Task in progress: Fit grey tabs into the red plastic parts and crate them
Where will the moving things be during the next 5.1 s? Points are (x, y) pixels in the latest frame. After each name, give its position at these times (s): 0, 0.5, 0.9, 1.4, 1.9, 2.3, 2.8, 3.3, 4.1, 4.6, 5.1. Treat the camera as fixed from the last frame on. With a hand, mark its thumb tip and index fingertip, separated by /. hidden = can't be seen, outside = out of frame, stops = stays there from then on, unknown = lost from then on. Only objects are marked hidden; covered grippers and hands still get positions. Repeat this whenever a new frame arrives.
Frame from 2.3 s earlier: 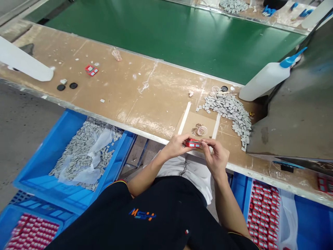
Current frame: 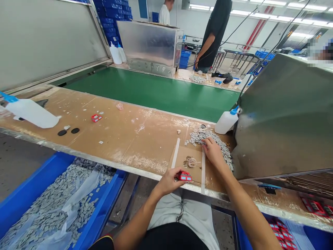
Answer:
red plastic car-shaped part: (185, 177) (186, 177) (186, 178) (186, 178) (190, 178) (187, 176) (187, 177) (187, 177) (188, 183) (187, 183) (185, 181)
left hand: (187, 182)/(188, 176) (187, 184)/(188, 177) (186, 183)/(189, 177) (187, 182)/(189, 175) (191, 184)/(192, 177) (190, 182)/(191, 176) (188, 183)/(191, 174) (188, 184)/(192, 171) (188, 187)/(191, 178) (189, 189)/(192, 179) (186, 184)/(190, 180)
right hand: (204, 145)/(200, 142) (207, 145)/(203, 146) (214, 160)/(208, 154) (218, 171)/(211, 162) (216, 168)/(213, 169) (220, 171)/(215, 172) (213, 165)/(208, 166) (215, 173)/(209, 173) (193, 180)/(194, 181) (190, 180)/(192, 183) (191, 183)/(189, 186)

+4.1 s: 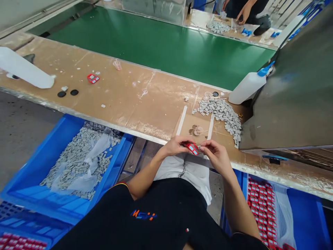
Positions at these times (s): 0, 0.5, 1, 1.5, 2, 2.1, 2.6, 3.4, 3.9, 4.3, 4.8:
red plastic car-shaped part: (193, 149) (192, 150) (190, 149) (200, 150) (203, 153) (204, 154) (202, 153) (207, 168) (320, 180) stops
left hand: (192, 152)/(195, 145) (192, 154)/(196, 146) (190, 150)/(194, 147) (202, 158)/(205, 150) (206, 154)/(206, 155) (207, 155)/(206, 156) (206, 160)/(207, 147) (212, 170)/(214, 159) (199, 149)/(191, 145) (195, 146)/(188, 144) (196, 158)/(193, 154)
right hand: (198, 146)/(199, 148) (196, 146)/(197, 149) (196, 149)/(193, 152) (204, 154)/(205, 146) (206, 157)/(207, 150) (207, 157)/(207, 150) (210, 158)/(209, 151) (231, 176)/(229, 180) outside unknown

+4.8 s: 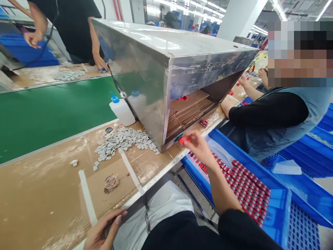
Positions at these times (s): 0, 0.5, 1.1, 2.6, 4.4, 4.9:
red plastic car-shaped part: (184, 140) (118, 224) (116, 201) (119, 198) (118, 203) (120, 202)
thin wooden glue stick: (116, 180) (116, 180) (115, 179) (122, 189) (115, 179) (115, 179)
left hand: (122, 218)/(124, 211) (125, 225)/(128, 206) (124, 202)/(122, 194) (124, 198)/(122, 192) (122, 203)/(121, 193) (123, 208)/(119, 200)
right hand: (180, 141)/(182, 136) (127, 215)/(117, 214) (113, 179)/(113, 181) (119, 190)/(120, 189) (138, 162)/(134, 162) (136, 171)/(134, 175)

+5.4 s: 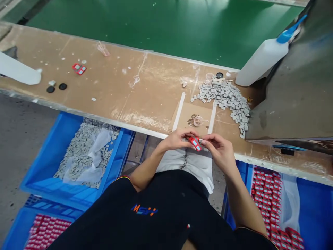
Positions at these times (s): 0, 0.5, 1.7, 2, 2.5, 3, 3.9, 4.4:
red plastic car-shaped part: (195, 143) (193, 143) (235, 182) (242, 192) (228, 191) (251, 198) (269, 202) (273, 193)
left hand: (196, 149)/(198, 139) (194, 148)/(197, 141) (228, 185)/(229, 183) (234, 190)/(234, 190) (229, 204)/(233, 195) (254, 209)/(256, 203) (269, 214)/(268, 205) (271, 201)/(276, 192)
right hand: (200, 140)/(200, 140) (200, 141)/(199, 147) (226, 186)/(232, 176) (232, 194)/(239, 187) (233, 200)/(230, 196) (255, 203)/(251, 209) (278, 213)/(270, 210) (285, 203)/(281, 207)

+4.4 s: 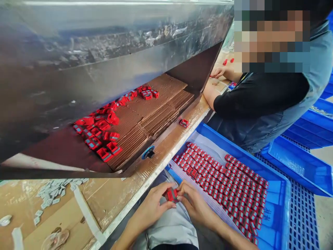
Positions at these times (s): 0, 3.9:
left hand: (176, 202)/(176, 185) (130, 204)/(135, 201)
right hand: (179, 193)/(180, 199) (119, 105)/(123, 103)

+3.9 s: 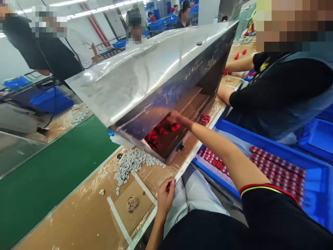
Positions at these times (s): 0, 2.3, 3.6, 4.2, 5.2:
left hand: (174, 181)/(176, 181) (222, 149)/(218, 148) (234, 161)/(230, 157) (241, 163)/(233, 160) (244, 160)/(245, 158)
right hand: (156, 113)/(157, 112) (250, 177)/(255, 176) (251, 170)/(252, 172) (251, 166)/(249, 170) (236, 160)/(238, 161)

